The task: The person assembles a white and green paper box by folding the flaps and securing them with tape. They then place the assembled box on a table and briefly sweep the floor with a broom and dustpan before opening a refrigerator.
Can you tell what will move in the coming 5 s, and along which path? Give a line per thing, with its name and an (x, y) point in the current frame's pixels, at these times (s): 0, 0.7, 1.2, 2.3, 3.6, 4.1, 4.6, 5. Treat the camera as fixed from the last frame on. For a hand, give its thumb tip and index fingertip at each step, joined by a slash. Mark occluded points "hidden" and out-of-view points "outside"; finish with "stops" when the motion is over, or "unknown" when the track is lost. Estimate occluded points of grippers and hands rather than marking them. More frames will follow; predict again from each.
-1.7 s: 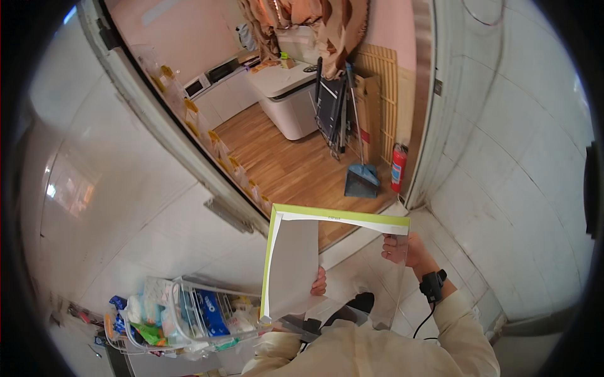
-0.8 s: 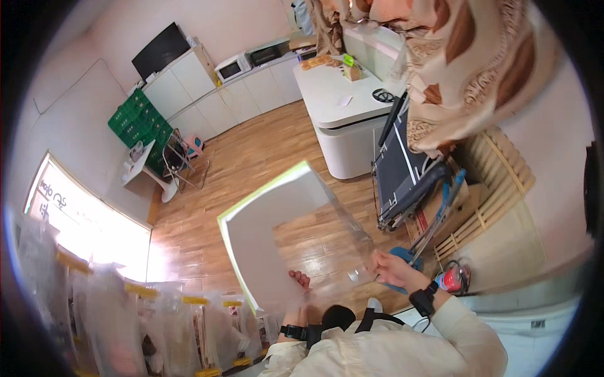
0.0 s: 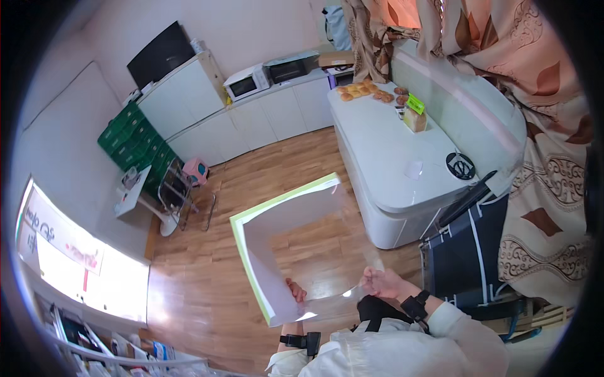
clear plastic cake box sleeve with green and white panels: (300, 250) (287, 135) (347, 88) (360, 80) stops
green and white SWEET LOVE paper box lid: (242, 74) (242, 74) (242, 74) (242, 74) (303, 109) (311, 123) (308, 126) (312, 119)
left hand: (287, 284)/(292, 281) (279, 162)/(283, 160) (317, 97)/(324, 98) (250, 84)/(255, 90) (270, 88)/(273, 89) (296, 93)/(304, 89) (303, 99)/(303, 98) (306, 99)/(309, 96)
right hand: (373, 270)/(371, 278) (337, 145)/(335, 149) (361, 109)/(360, 109) (375, 132)/(373, 134) (310, 76)/(307, 73) (310, 104)/(312, 105) (302, 103)/(306, 102) (307, 97)/(309, 98)

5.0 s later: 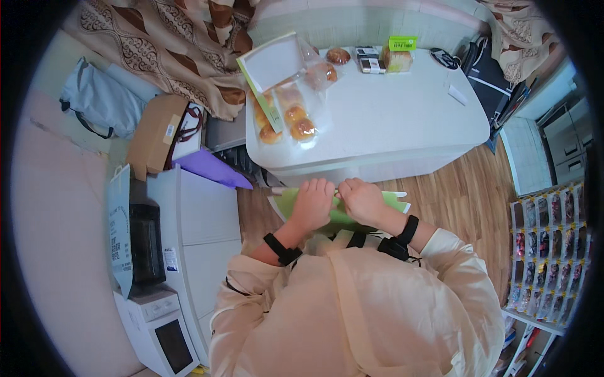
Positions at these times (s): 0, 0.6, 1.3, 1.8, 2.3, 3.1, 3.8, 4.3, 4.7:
green and white SWEET LOVE paper box lid: (338, 209) (335, 193) (333, 204) (335, 185) (326, 203) (325, 210) (333, 209) (328, 197) (325, 187)
left hand: (331, 204)/(329, 196) (327, 202)/(321, 200) (311, 199)/(306, 199) (284, 201)/(285, 194) (289, 211)/(290, 197) (307, 206)/(304, 199) (329, 206)/(316, 193) (318, 208)/(310, 208) (312, 193)/(310, 183)
right hand: (340, 198)/(346, 195) (337, 198)/(348, 186) (346, 181)/(365, 174) (370, 150)/(372, 128) (371, 176)/(368, 172) (338, 195)/(338, 190) (334, 208)/(343, 186) (334, 204)/(338, 190) (337, 189)/(341, 181)

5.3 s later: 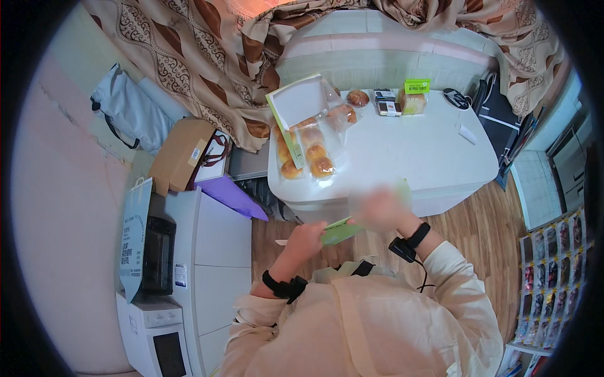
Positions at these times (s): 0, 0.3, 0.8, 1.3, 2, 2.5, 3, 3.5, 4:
green and white SWEET LOVE paper box lid: (340, 230) (355, 237) (337, 239) (343, 261) (330, 214) (334, 219) (338, 229) (330, 213) (326, 245)
left hand: (323, 235)/(323, 232) (341, 231)/(343, 222) (313, 238)/(313, 222) (326, 264)/(324, 258) (317, 220)/(317, 214) (324, 222)/(326, 213) (322, 231)/(319, 229) (287, 250)/(287, 243) (295, 258)/(282, 241)
right hand: (351, 222)/(369, 210) (348, 230)/(354, 216) (370, 215)/(373, 217) (339, 253)/(341, 257) (337, 221)/(342, 211) (337, 223)/(345, 211) (343, 220)/(363, 209) (362, 181)/(368, 162) (350, 228)/(349, 236)

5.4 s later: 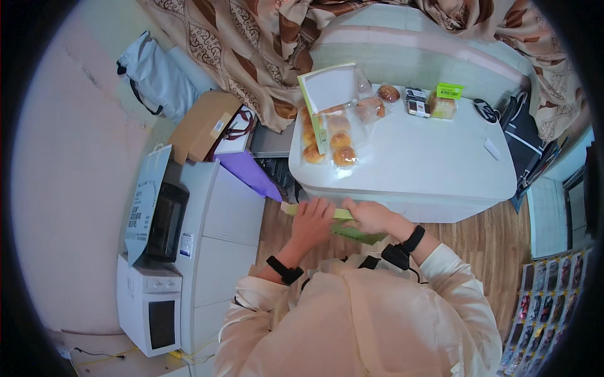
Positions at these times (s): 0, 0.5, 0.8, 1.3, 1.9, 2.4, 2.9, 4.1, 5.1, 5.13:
green and white SWEET LOVE paper box lid: (344, 222) (350, 203) (339, 207) (323, 208) (309, 173) (307, 181) (320, 188) (342, 249) stops
left hand: (336, 216)/(332, 209) (330, 214)/(339, 202) (285, 210)/(280, 190) (305, 204)/(290, 182) (233, 192)/(230, 177) (241, 196)/(252, 190) (262, 207)/(243, 191) (341, 262)/(338, 262) (345, 266)/(341, 266) (347, 267)/(342, 266)
right hand: (347, 225)/(347, 207) (362, 209)/(348, 200) (369, 212)/(353, 201) (341, 211)/(335, 181) (363, 182)/(386, 147) (362, 151)/(370, 128) (393, 156)/(387, 154) (358, 262)/(365, 262) (373, 271)/(381, 269) (373, 272)/(379, 270)

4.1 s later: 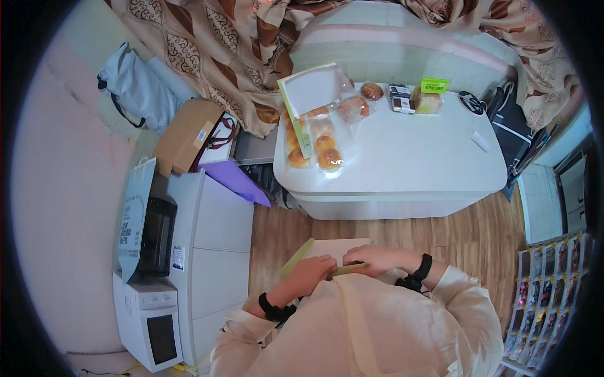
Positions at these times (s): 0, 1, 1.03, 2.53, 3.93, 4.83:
green and white SWEET LOVE paper box lid: (332, 256) (334, 256) (334, 255) (364, 225) (365, 220) (328, 154)
left hand: (332, 270)/(329, 270) (337, 274)/(332, 273) (339, 275)/(334, 273) (339, 260)/(340, 256) (349, 260)/(349, 256) (306, 239)/(293, 209)
right hand: (349, 268)/(356, 268) (366, 277)/(373, 273) (365, 278)/(372, 274) (341, 248)/(349, 245) (342, 244)/(350, 239) (385, 169)/(376, 159)

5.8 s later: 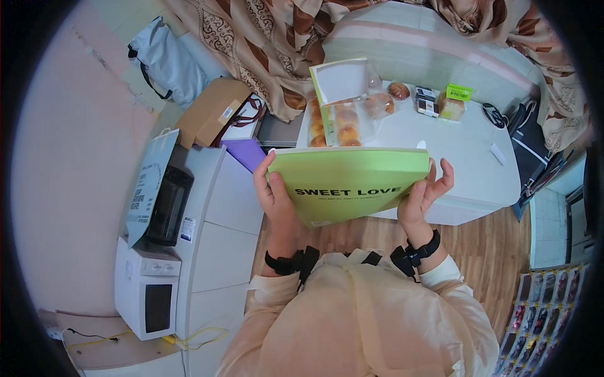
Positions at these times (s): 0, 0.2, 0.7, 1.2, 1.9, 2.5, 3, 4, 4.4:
green and white SWEET LOVE paper box lid: (347, 184) (347, 188) (345, 177) (344, 175) (349, 191) (354, 243) (347, 252) (344, 236) (355, 210)
left hand: (271, 172)/(273, 154) (266, 178)/(274, 161) (276, 178)/(293, 171) (273, 174)/(288, 167) (295, 186)/(296, 187) (340, 237)/(339, 237) (338, 248)/(333, 249) (331, 240)/(330, 240) (329, 229)/(330, 229)
right hand: (417, 181)/(437, 157) (414, 190)/(435, 174) (406, 151)/(405, 134) (406, 150)/(403, 138) (397, 166)/(396, 178) (369, 236)/(380, 244) (363, 261)/(366, 259) (351, 241)/(354, 231) (332, 234)/(337, 219)

